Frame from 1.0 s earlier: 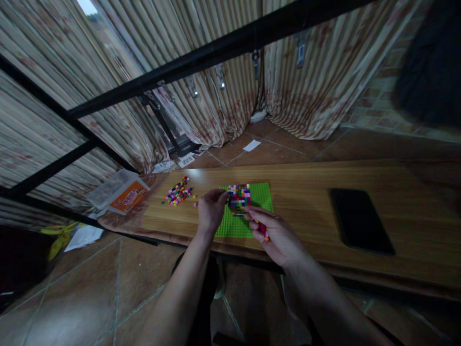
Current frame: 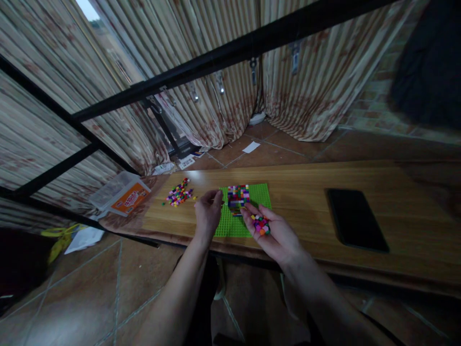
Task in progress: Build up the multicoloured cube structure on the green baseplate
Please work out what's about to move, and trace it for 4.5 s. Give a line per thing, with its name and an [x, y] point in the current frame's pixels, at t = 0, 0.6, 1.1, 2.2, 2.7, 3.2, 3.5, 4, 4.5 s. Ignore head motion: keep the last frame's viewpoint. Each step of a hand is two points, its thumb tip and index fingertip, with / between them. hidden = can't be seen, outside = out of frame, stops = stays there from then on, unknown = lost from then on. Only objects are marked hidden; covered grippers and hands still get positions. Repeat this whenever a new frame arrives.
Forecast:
handful of small multicoloured cubes: [260, 225] [259, 224] [258, 225] [260, 228] [259, 227] [256, 226] [255, 228] [254, 231] [251, 234]
left hand: [223, 192]/[224, 193] [247, 219]/[252, 214] [247, 220]/[251, 217] [225, 199]/[229, 197] [232, 197]/[227, 194] [236, 197]/[229, 196] [225, 192]/[224, 196] [243, 220]/[253, 218] [234, 216]/[238, 214]
right hand: [256, 207]/[252, 203] [259, 202]/[249, 200] [257, 203]/[248, 201] [258, 211]/[252, 208] [257, 211]/[252, 207] [255, 211]/[250, 207] [255, 208]/[243, 206] [251, 211]/[249, 209] [247, 213]/[242, 213]

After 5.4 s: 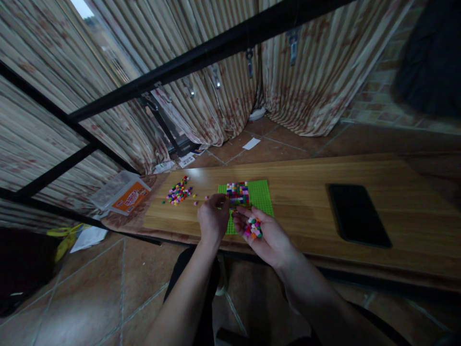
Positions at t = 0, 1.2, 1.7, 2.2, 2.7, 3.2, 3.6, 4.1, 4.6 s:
small dark cube: hidden hidden hidden hidden [220, 209] [224, 202] [226, 201] [228, 201] hidden
left hand: [228, 201]/[229, 198] [227, 192]/[225, 195] [249, 231]/[251, 225] [240, 220]/[244, 218] [222, 208]/[220, 205] [225, 203]/[223, 201] [228, 202]/[225, 199] stops
right hand: [250, 210]/[241, 209] [253, 207]/[240, 205] [260, 203]/[246, 198] [256, 205]/[246, 200] [258, 205]/[249, 200] [258, 205]/[250, 199] [256, 205]/[251, 199] [256, 206]/[249, 201] [255, 206]/[248, 203]

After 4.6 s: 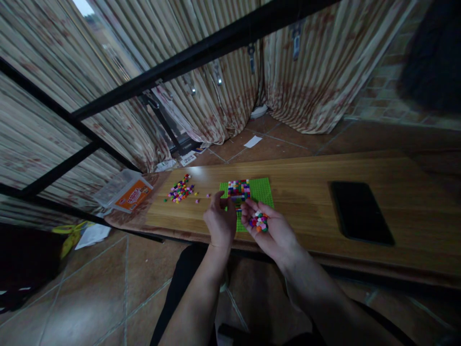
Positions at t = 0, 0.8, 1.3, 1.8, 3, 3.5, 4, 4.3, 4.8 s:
handful of small multicoloured cubes: [258, 221] [262, 220] [264, 213] [270, 209] [255, 206] [244, 205] [245, 210] [246, 219] [272, 263]
small purple cube: hidden hidden hidden hidden hidden [249, 197] [256, 206] [255, 199] [235, 192]
left hand: [229, 200]/[226, 193] [230, 193]/[229, 194] [218, 199]/[221, 201] [261, 208]/[259, 202] [250, 190]/[257, 184] [239, 187]/[252, 180] [241, 192]/[253, 186] [245, 201]/[253, 200] [277, 243]/[281, 247]
right hand: [256, 204]/[250, 200] [261, 201]/[252, 197] [264, 197]/[257, 190] [273, 193]/[260, 183] [261, 183]/[257, 169] [253, 201]/[244, 195] [259, 207]/[254, 206] [256, 201]/[253, 201] [237, 195]/[235, 194]

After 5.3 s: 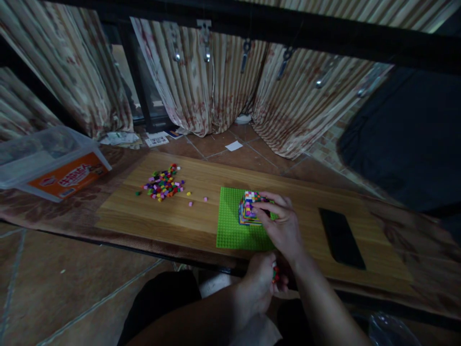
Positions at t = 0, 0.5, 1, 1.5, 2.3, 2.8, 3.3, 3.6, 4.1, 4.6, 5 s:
handful of small multicoloured cubes: [276, 275] [276, 273] [276, 273] [277, 274] [271, 259] [245, 218] [245, 218] [245, 219] [234, 214] [213, 204] [213, 204]
small red cube: hidden hidden hidden hidden hidden [254, 216] [253, 218] [252, 215] [264, 204] [254, 208] [253, 207]
left hand: [277, 258]/[288, 265] [278, 258]/[287, 265] [278, 257]/[288, 265] [278, 257]/[287, 265] [272, 240]/[286, 251] [239, 196]/[256, 190] [240, 197]/[257, 190] [240, 198]/[257, 191] [229, 192]/[242, 183] [206, 183]/[218, 175] [206, 183]/[218, 174]
right hand: [256, 208]/[252, 206] [257, 205]/[255, 200] [257, 205]/[254, 200] [252, 205]/[255, 195] [269, 199]/[272, 191] [261, 221]/[255, 214] [255, 216]/[252, 217] [254, 217]/[246, 212] [266, 210]/[264, 208] [256, 211]/[251, 211] [254, 211]/[253, 209]

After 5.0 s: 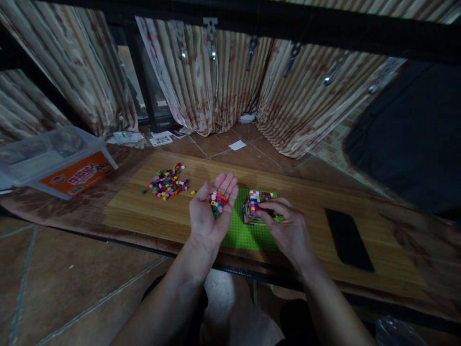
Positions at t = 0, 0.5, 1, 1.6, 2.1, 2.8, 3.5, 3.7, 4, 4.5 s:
handful of small multicoloured cubes: [218, 203] [219, 204] [222, 205] [234, 212] [234, 212] [234, 213] [235, 212] [232, 209] [237, 208] [232, 209]
small red cube: hidden hidden hidden hidden hidden hidden hidden hidden [244, 211] [256, 206]
left hand: [211, 182]/[222, 173] [213, 183]/[224, 174] [216, 184]/[227, 175] [229, 192]/[240, 189] [230, 193]/[240, 189] [231, 193]/[241, 189] [230, 193]/[239, 188] [226, 188]/[239, 183] [224, 185]/[246, 179] [220, 184]/[238, 179]
right hand: [259, 211]/[257, 208] [261, 210]/[256, 212] [260, 210]/[254, 213] [258, 211]/[251, 213] [258, 212]/[254, 213] [259, 213]/[254, 212] [258, 213]/[252, 214] [264, 211]/[259, 208] [248, 217]/[242, 209] [262, 211]/[255, 208]

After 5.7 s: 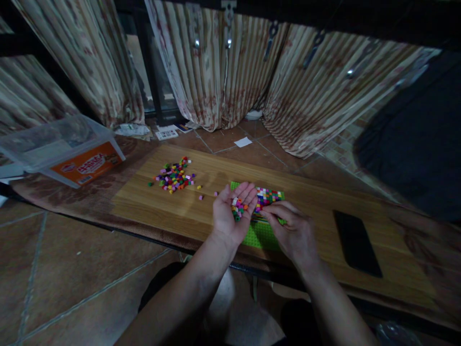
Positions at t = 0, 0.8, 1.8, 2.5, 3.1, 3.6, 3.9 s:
handful of small multicoloured cubes: [239, 209] [241, 204] [247, 206] [232, 199] [234, 200] [240, 200] [245, 201]
left hand: [230, 186]/[246, 185] [226, 177]/[248, 174] [235, 179]/[258, 177] [219, 175]/[236, 170] [222, 177]/[238, 172] [226, 174]/[249, 171] [229, 174]/[256, 172]
right hand: [264, 213]/[261, 216] [271, 208]/[267, 205] [266, 204]/[258, 204] [267, 202]/[264, 202] [265, 202]/[266, 201] [280, 199]/[277, 195] [258, 207]/[253, 199]

